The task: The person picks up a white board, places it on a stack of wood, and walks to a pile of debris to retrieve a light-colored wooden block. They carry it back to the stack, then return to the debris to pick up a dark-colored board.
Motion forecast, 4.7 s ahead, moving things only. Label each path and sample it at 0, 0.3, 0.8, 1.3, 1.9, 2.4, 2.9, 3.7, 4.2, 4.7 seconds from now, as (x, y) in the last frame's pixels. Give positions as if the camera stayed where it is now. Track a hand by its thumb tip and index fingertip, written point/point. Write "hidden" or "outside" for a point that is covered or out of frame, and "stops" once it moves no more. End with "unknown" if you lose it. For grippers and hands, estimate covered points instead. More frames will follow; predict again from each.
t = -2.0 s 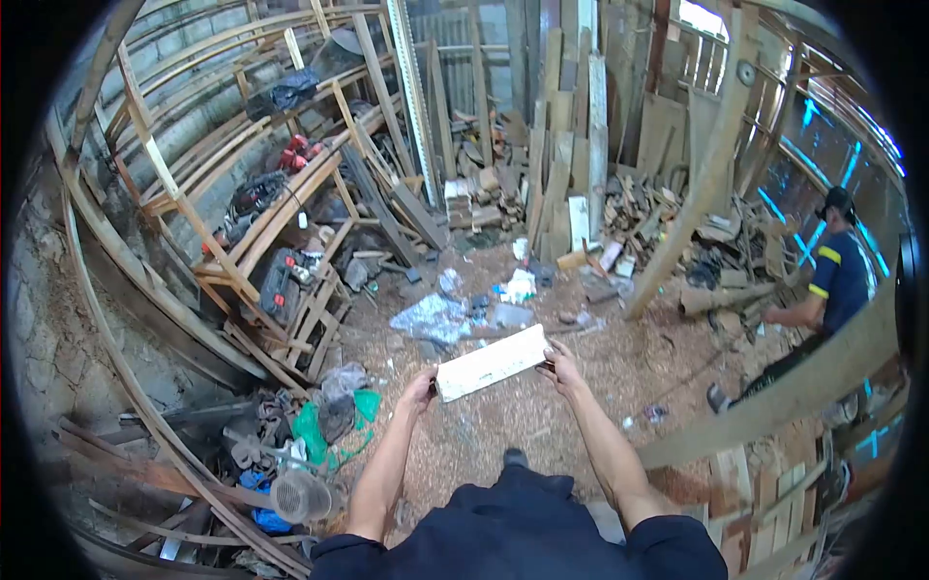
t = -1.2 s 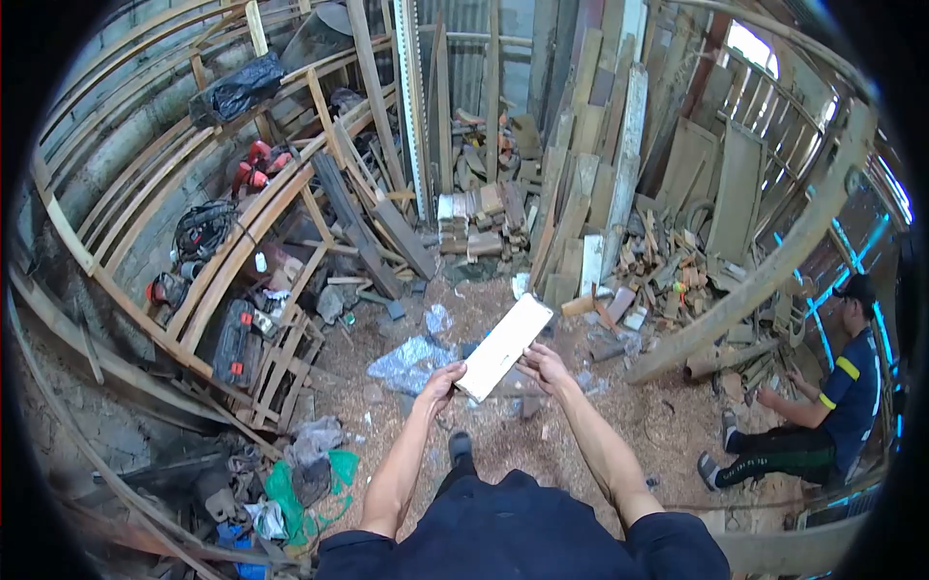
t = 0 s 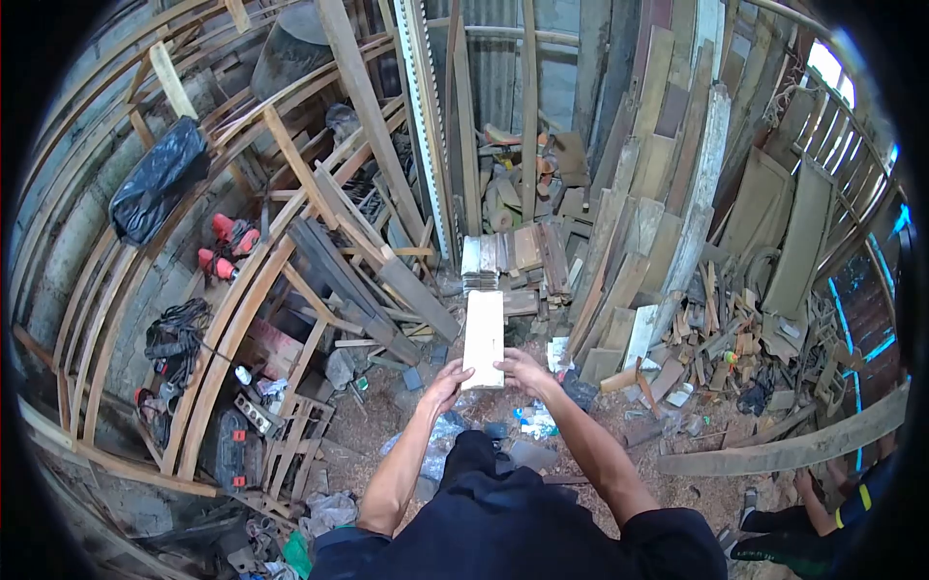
white painted board: (483, 339) (489, 322) (489, 254) (483, 259) (479, 275) (472, 256) stops
left hand: (472, 368)/(473, 360) (478, 334)/(481, 332) (476, 254)/(478, 254) (481, 249)/(480, 253) (477, 276)/(475, 274) (466, 255)/(465, 255) (461, 262)/(460, 260) (462, 272)/(460, 269) (440, 329)/(438, 335) (443, 304)/(441, 303)
right hand: (497, 363)/(495, 354) (500, 330)/(499, 324) (487, 253)/(485, 247) (493, 247)/(492, 246) (488, 271)/(490, 268) (476, 255)/(479, 252) (478, 263)/(478, 261) (477, 264)/(481, 263) (531, 313)/(534, 320) (523, 257)/(522, 260)

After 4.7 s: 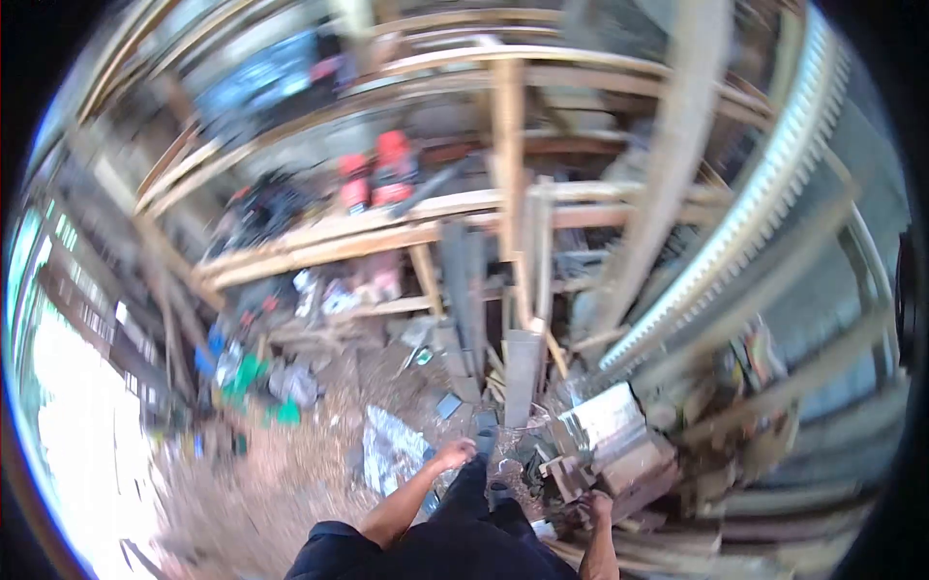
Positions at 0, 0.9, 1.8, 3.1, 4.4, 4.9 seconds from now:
left hand: (466, 454)/(471, 447) outside (276, 566)/(282, 566) (164, 536)/(169, 536) (128, 511)/(131, 512) (117, 504)/(119, 505)
right hand: (589, 497)/(586, 496) (358, 485)/(360, 487) (243, 469)/(248, 469) (168, 476)/(172, 476) (138, 471)/(140, 472) (117, 459)/(118, 459)

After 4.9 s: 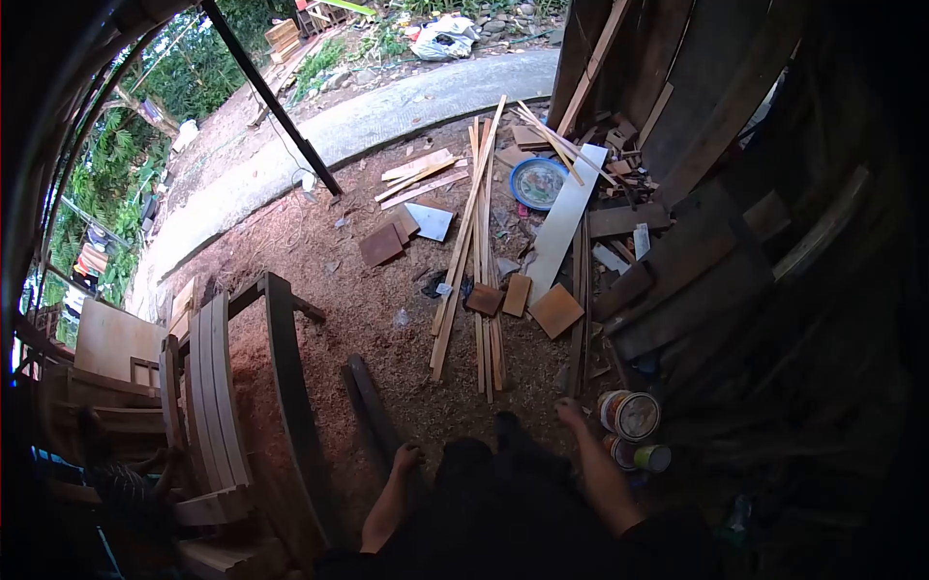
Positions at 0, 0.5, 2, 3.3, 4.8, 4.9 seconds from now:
left hand: (420, 450)/(421, 447) (401, 350)/(404, 352) (478, 128)/(479, 132) (567, 144)/(567, 146) (635, 225)/(639, 221) (633, 225)/(635, 221)
right hand: (555, 408)/(555, 407) (551, 369)/(549, 371) (522, 190)/(525, 198) (603, 198)/(601, 204) (640, 258)/(645, 265) (640, 255)/(642, 261)

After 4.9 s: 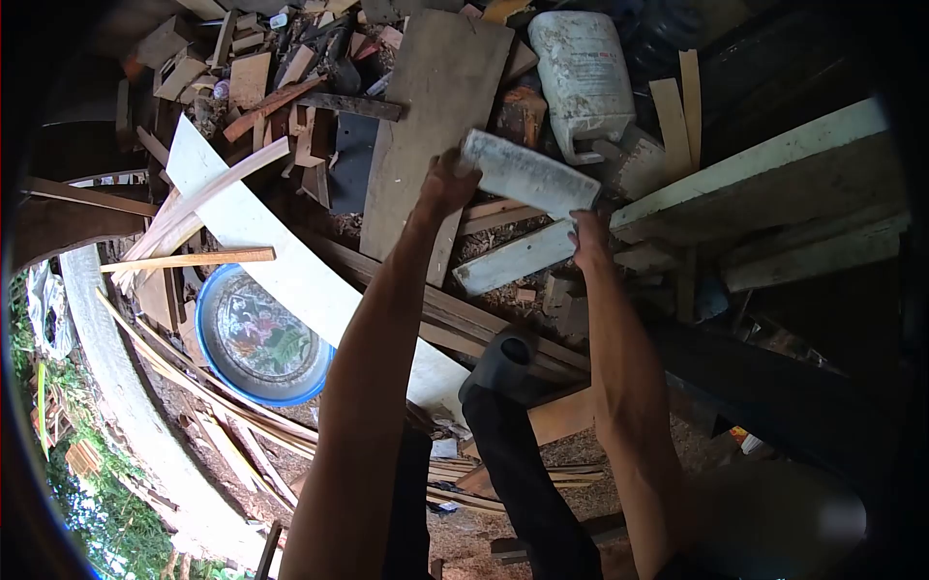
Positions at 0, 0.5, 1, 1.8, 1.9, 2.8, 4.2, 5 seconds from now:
board with blue and whitish faces: (530, 174) (412, 382) outside outside outside outside (823, 527) (838, 492)
left hand: (471, 171)/(453, 147) (314, 357)/(305, 341) unknown
right hand: (570, 210)/(581, 205) (516, 408)/(513, 396) outside outside outside outside (807, 541)/(807, 535) (828, 504)/(828, 499)

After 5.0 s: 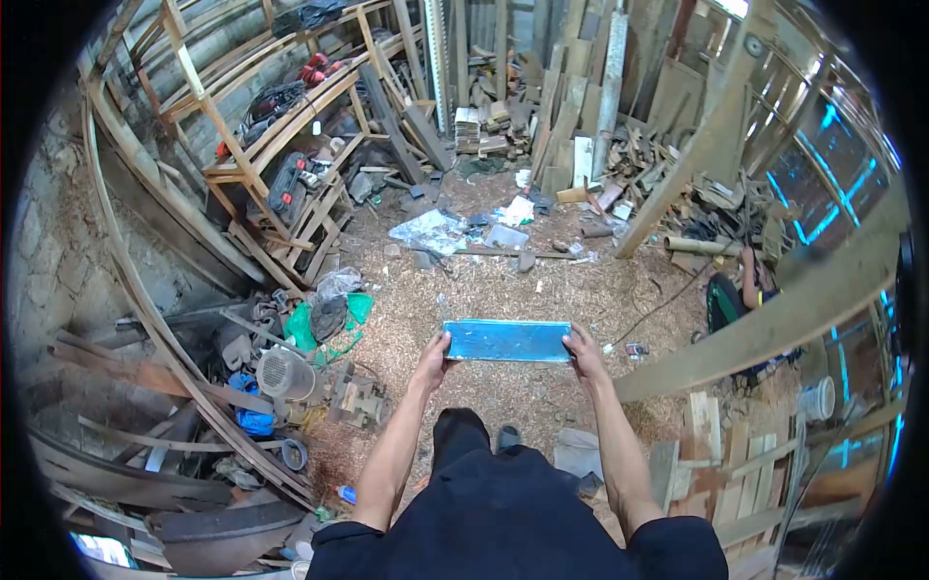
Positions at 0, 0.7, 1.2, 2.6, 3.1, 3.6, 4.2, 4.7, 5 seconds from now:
board with blue and whitish faces: (507, 341) (491, 214) (481, 163) (464, 93) (476, 86) (483, 102) (469, 112) stops
left hand: (447, 335)/(457, 335) (445, 190)/(449, 192) (445, 138)/(447, 142) (461, 80)/(462, 83) (476, 74)/(475, 79) (480, 89)/(479, 94) (467, 101)/(464, 102) (470, 110)/(467, 111) (470, 112)/(468, 112)
right hand: (567, 337)/(568, 326) (529, 192)/(527, 194) (507, 140)/(503, 145) (469, 81)/(468, 84) (483, 76)/(482, 78) (487, 90)/(487, 93) (471, 104)/(473, 108) stops

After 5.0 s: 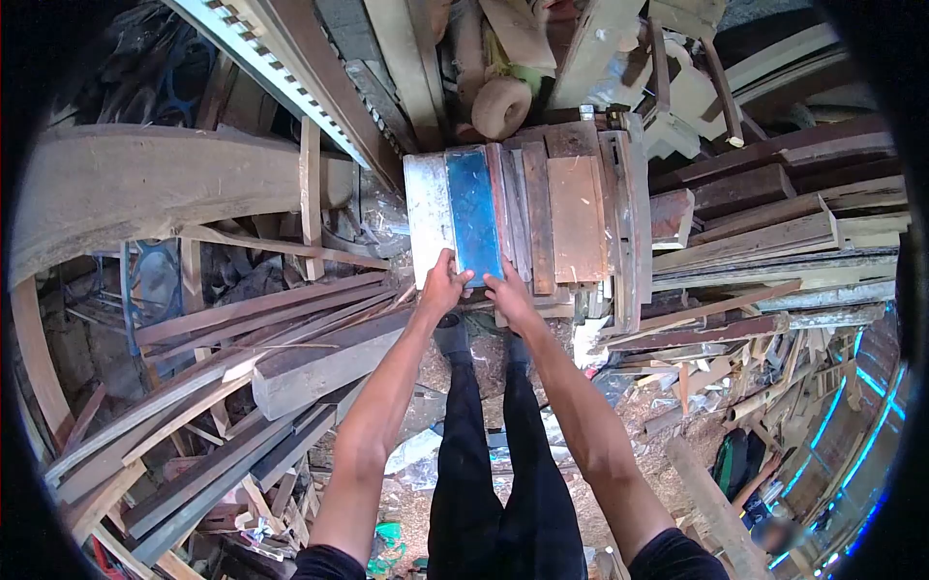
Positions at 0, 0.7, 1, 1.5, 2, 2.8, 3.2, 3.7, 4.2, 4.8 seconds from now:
left hand: (470, 271)/(460, 263) (461, 278)/(452, 265) (464, 276)/(446, 245) (470, 271)/(448, 238) (469, 286)/(448, 229) (461, 270)/(454, 229) (451, 397)/(449, 390) (469, 567)/(463, 558) outside (598, 579)/(599, 575)
right hand: (487, 277)/(496, 254) (483, 296)/(490, 267) (480, 290)/(491, 264) (491, 276)/(491, 247) (454, 221)/(461, 189) (474, 237)/(463, 194) (518, 374)/(514, 361) (639, 448)/(640, 441) (556, 542)/(545, 531) outside

